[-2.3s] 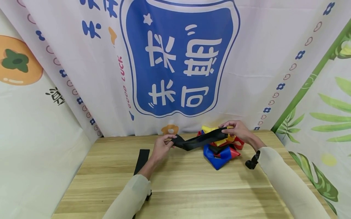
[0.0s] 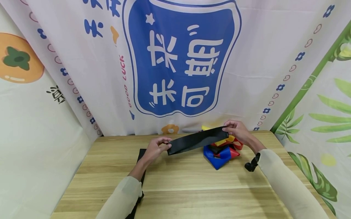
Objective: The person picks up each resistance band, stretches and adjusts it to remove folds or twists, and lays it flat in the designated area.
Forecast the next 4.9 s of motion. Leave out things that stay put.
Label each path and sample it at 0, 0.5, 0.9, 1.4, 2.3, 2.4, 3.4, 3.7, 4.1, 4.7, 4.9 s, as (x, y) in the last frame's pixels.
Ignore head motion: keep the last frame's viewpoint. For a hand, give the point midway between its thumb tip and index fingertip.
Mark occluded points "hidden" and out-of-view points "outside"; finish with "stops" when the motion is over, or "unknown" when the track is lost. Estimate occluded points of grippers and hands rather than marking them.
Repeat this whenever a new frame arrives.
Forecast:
black resistance band: (197, 140) (194, 141) (191, 143) (186, 148) (174, 157) (172, 158) (165, 167) (164, 168) (161, 171) (157, 174) (156, 175)
left hand: (167, 143) (162, 144) (157, 146) (151, 152) (139, 165) (137, 168) (137, 191) (138, 196) (141, 198) (142, 205) (142, 206)
right hand: (218, 128) (215, 131) (212, 132) (209, 135) (198, 145) (196, 145) (181, 143) (177, 142) (171, 142) (163, 144) (160, 144)

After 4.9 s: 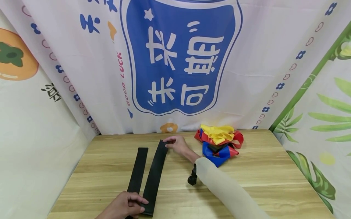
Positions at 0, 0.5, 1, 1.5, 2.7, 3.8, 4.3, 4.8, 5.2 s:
left hand: (141, 206) (140, 211) (140, 214) (141, 215) (146, 193) (163, 166) (174, 159) (184, 147) (191, 140)
right hand: (159, 143) (154, 145) (152, 147) (153, 148) (162, 146) (189, 147) (206, 145) (216, 140) (221, 135)

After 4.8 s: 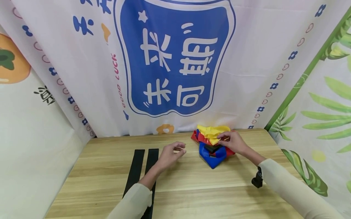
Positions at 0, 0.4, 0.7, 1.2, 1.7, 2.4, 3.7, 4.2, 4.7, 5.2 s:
yellow resistance band: (212, 134) (212, 134) (212, 134) (212, 134) (213, 135) (213, 135) (208, 137) (207, 139) (205, 140) (204, 143)
left hand: (181, 147) (188, 141) (195, 138) (201, 137) (203, 135) (202, 135) (197, 138) (197, 139) (197, 141) (197, 143)
right hand: (213, 141) (217, 135) (218, 133) (217, 134) (216, 134) (216, 135) (208, 142) (205, 146) stops

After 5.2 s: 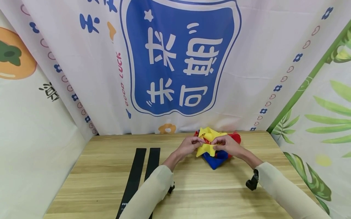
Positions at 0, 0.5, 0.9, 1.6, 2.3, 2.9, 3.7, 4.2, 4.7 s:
left hand: (199, 143) (200, 140) (197, 138) (197, 136) (192, 135) (189, 138) (190, 146) (188, 145) (190, 141)
right hand: (207, 147) (207, 146) (209, 145) (211, 144) (219, 144) (226, 144) stops

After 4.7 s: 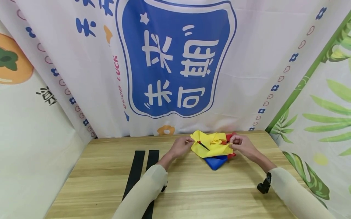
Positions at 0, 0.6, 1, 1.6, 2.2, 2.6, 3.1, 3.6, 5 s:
left hand: (189, 142) (191, 138) (189, 137) (184, 137) (177, 137) (175, 138) (174, 140) (173, 144) (169, 148)
right hand: (224, 144) (225, 146) (225, 146) (228, 146) (231, 146) (230, 146) (231, 144) (231, 143) (229, 145)

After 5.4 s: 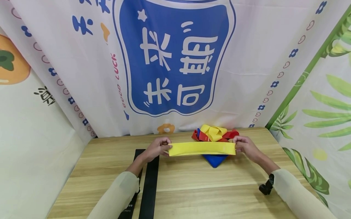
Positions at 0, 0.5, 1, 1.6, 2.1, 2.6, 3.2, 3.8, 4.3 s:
yellow resistance band: (202, 148) (202, 148) (201, 148) (198, 150) (195, 154) (192, 157) (187, 160) (183, 164) (179, 168)
left hand: (168, 147) (168, 146) (167, 146) (164, 147) (162, 158) (160, 166) (159, 177) (160, 185) (158, 195)
right hand: (230, 145) (229, 145) (226, 147) (223, 144) (219, 142) (214, 142) (205, 138) (198, 137) (190, 138)

